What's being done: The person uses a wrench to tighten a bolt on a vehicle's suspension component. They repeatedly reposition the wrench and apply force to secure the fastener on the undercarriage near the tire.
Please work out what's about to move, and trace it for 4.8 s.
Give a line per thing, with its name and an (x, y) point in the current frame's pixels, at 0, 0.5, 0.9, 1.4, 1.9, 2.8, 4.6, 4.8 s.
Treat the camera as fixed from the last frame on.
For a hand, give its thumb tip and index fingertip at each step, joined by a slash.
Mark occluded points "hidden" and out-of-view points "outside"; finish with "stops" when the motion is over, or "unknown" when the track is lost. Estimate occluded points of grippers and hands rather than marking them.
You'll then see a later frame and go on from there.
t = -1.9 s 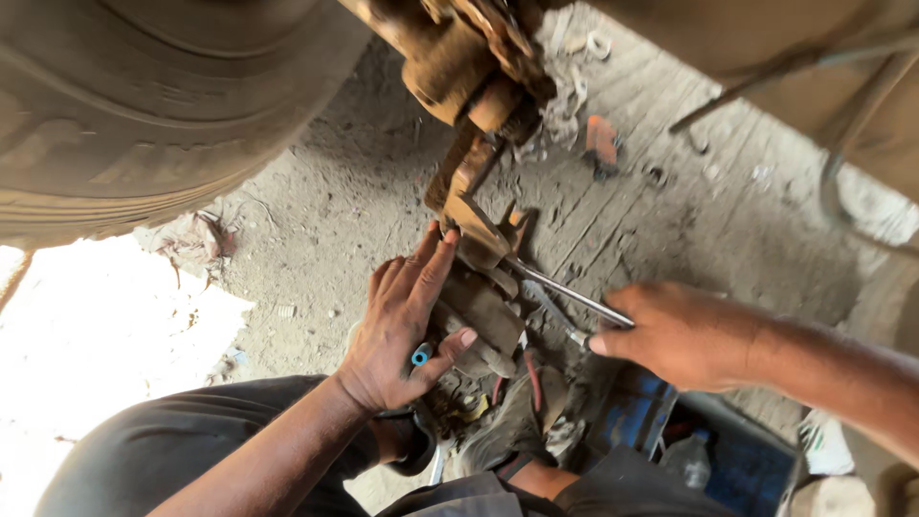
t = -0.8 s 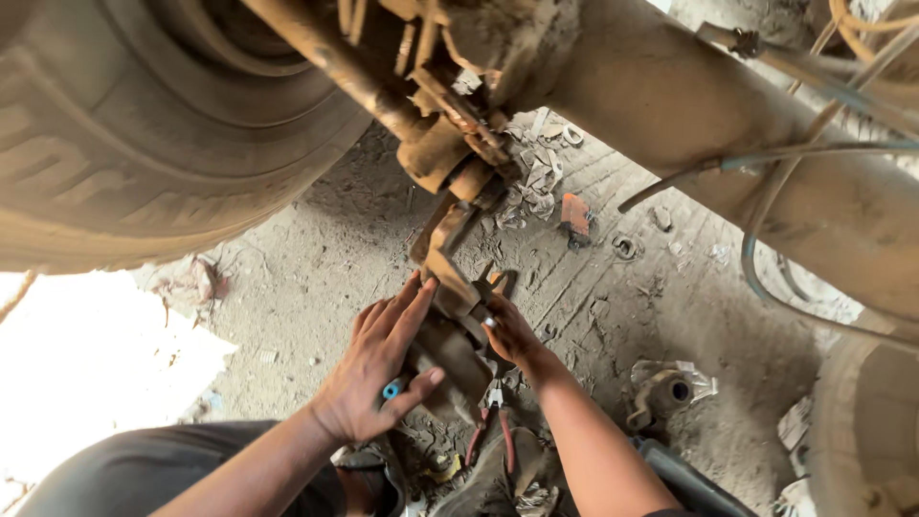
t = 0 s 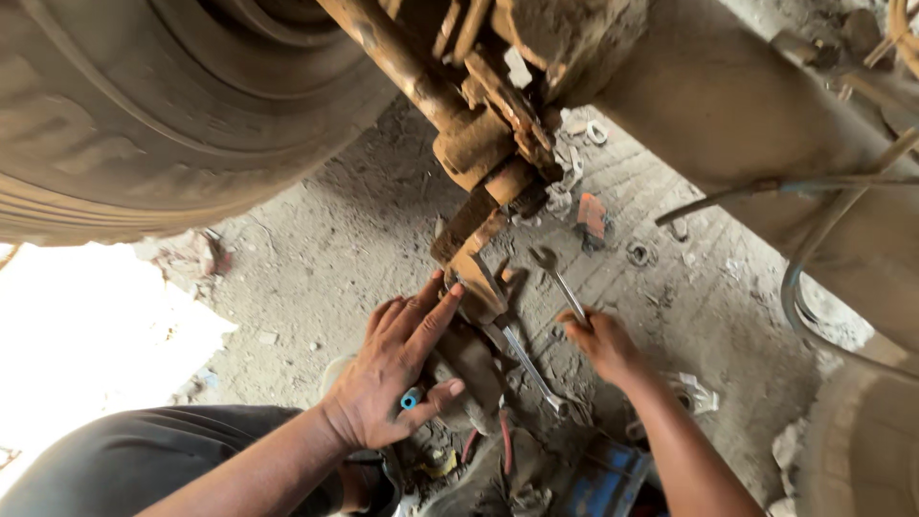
steel open-end wrench: (566, 292) (568, 356) (555, 359) (510, 356) (486, 318) (556, 353) (440, 460) (501, 459)
right hand: (567, 320)/(561, 320) (606, 410)/(595, 366) (576, 405)/(585, 374) (505, 359)/(497, 348) (486, 311)/(482, 299) (618, 411)/(591, 357) (442, 512)/(445, 477) (500, 502)/(495, 483)

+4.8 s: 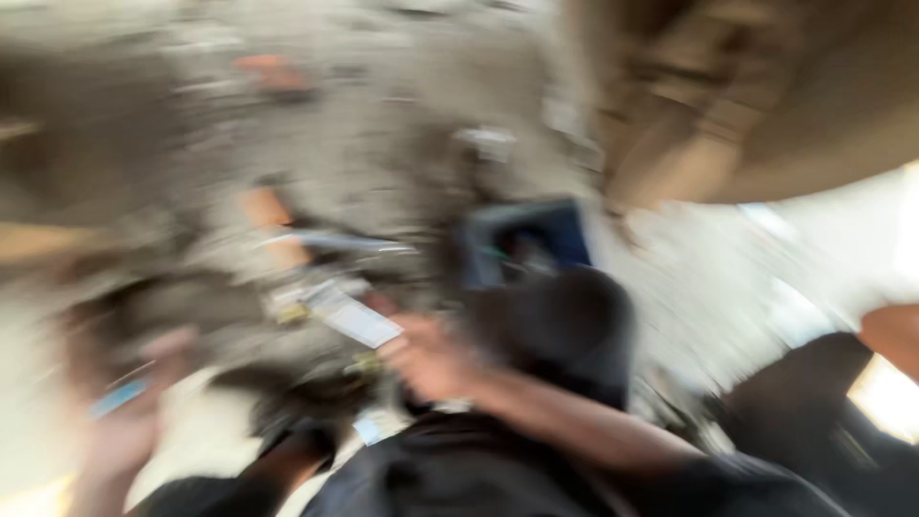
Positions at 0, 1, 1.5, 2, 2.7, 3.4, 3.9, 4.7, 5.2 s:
steel open-end wrench: (359, 322) (248, 242) (309, 260) (246, 261) (271, 223) (244, 228) (256, 236) (272, 246) (250, 240)
left hand: (185, 336)/(43, 273) (185, 334)/(39, 263) (177, 348)/(41, 274) (181, 341)/(41, 266) (186, 338)/(40, 268) (181, 360)/(57, 299) unknown
right hand: (383, 346)/(374, 340) (293, 262)/(316, 244) (322, 278)/(319, 266) (230, 269)/(245, 262) (337, 228)/(305, 206) (300, 232)/(266, 218) (320, 295)/(321, 284) (321, 256)/(301, 235) (305, 244)/(283, 232)

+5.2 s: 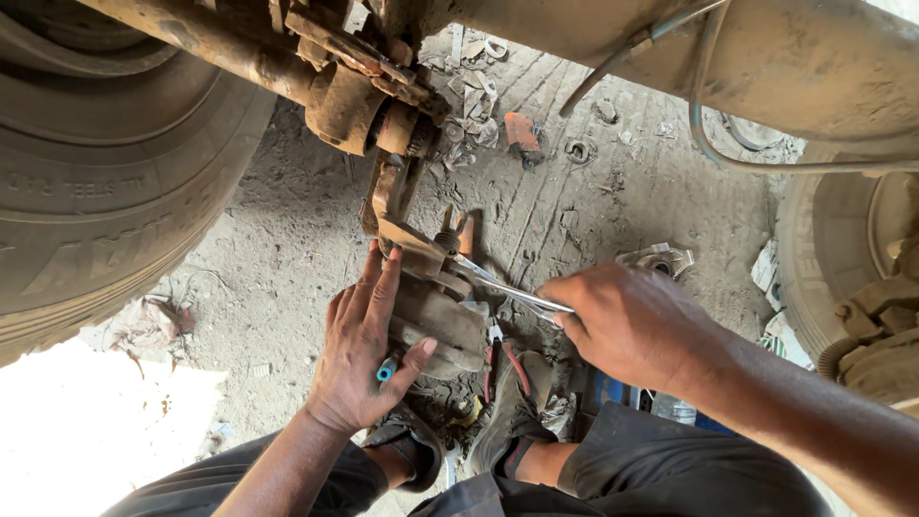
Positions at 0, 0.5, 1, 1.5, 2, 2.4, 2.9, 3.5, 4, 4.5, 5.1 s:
steel open-end wrench: (517, 293) (517, 295) (507, 299) (497, 308) (463, 285) (477, 257) (555, 282) (527, 274) (530, 277) (471, 287) (490, 280)
left hand: (429, 345)/(384, 250) (434, 345)/(384, 246) (435, 346)/(384, 245) (430, 352)/(381, 258) (432, 346)/(380, 246) (436, 332)/(386, 234) (445, 329)/(398, 233) (444, 331)/(397, 237) (442, 340)/(390, 244) (436, 351)/(395, 261) (433, 338)/(388, 240)
right hand: (563, 321)/(543, 298) (558, 328)/(543, 302) (539, 334)/(531, 310) (508, 328)/(513, 316) (458, 300)/(439, 278) (460, 278)/(474, 287) (590, 318)/(579, 287) (578, 297)/(585, 280) (557, 316)/(590, 310) (469, 292)/(450, 280) (485, 304)/(494, 315)

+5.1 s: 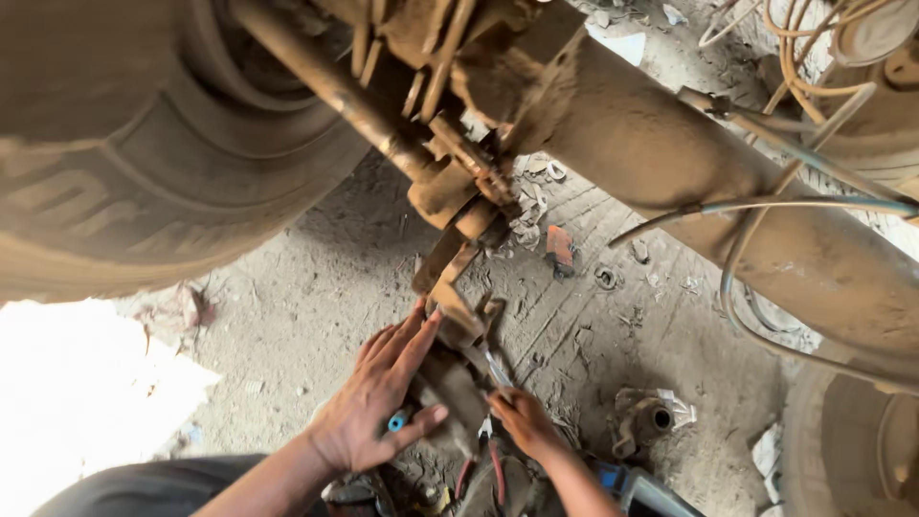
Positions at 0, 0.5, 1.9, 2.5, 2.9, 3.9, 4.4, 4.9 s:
steel open-end wrench: (497, 371) (544, 392) (499, 369) (543, 385) (535, 383) (505, 368) (547, 382) (534, 380)
right hand: (486, 393)/(490, 407) (589, 436)/(586, 403) (500, 396)/(494, 397) (581, 419)/(571, 391) (548, 420)/(562, 409) (489, 403)/(484, 398) (577, 419)/(568, 390) (570, 415)/(564, 392)

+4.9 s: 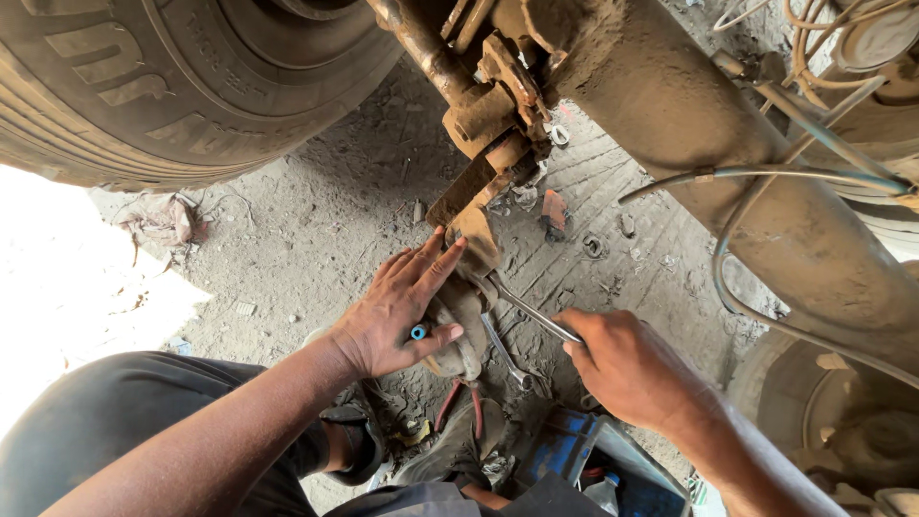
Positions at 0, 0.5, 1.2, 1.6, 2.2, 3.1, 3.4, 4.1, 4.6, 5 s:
steel open-end wrench: (537, 316) (515, 346) (529, 343) (538, 342) (539, 310) (492, 321) (474, 305) (558, 332) (549, 313) (547, 345)
right hand: (568, 348)/(562, 330) (519, 379)/(524, 369) (438, 314)/(426, 308) (550, 375)/(548, 356) (576, 340)/(589, 337) (479, 330)/(484, 312) (466, 273)/(447, 272) (583, 372)/(577, 343) (577, 348)/(574, 334) (559, 376)/(561, 349)

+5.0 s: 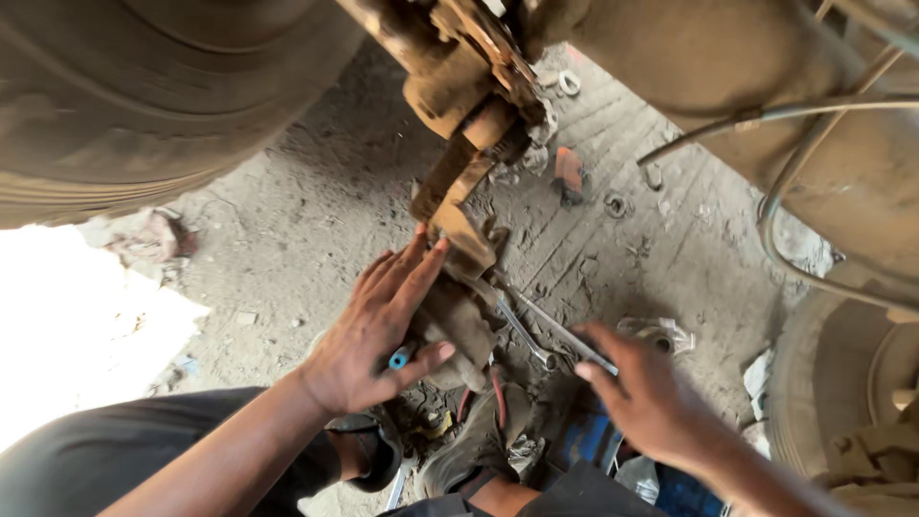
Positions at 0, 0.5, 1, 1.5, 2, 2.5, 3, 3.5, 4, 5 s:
steel open-end wrench: (563, 333) (464, 294) (535, 314) (550, 304) (562, 289) (541, 308) (459, 320) (486, 272) (505, 296) (550, 309)
left hand: (448, 348)/(437, 235) (438, 354)/(424, 241) (447, 340)/(432, 228) (453, 335)/(441, 224) (465, 333)/(452, 225) (456, 343)/(443, 231) (437, 330)/(423, 241) (399, 265)/(407, 231) (438, 322)/(426, 234) (445, 339)/(437, 230)
right hand: (579, 368)/(579, 336) (456, 292)/(460, 277) (553, 358)/(550, 337) (594, 344)/(587, 320) (595, 312)/(588, 285) (558, 352)/(579, 340) (446, 280)/(445, 272) (462, 259)/(466, 245) (517, 330)/(519, 313) (592, 354)/(588, 319)

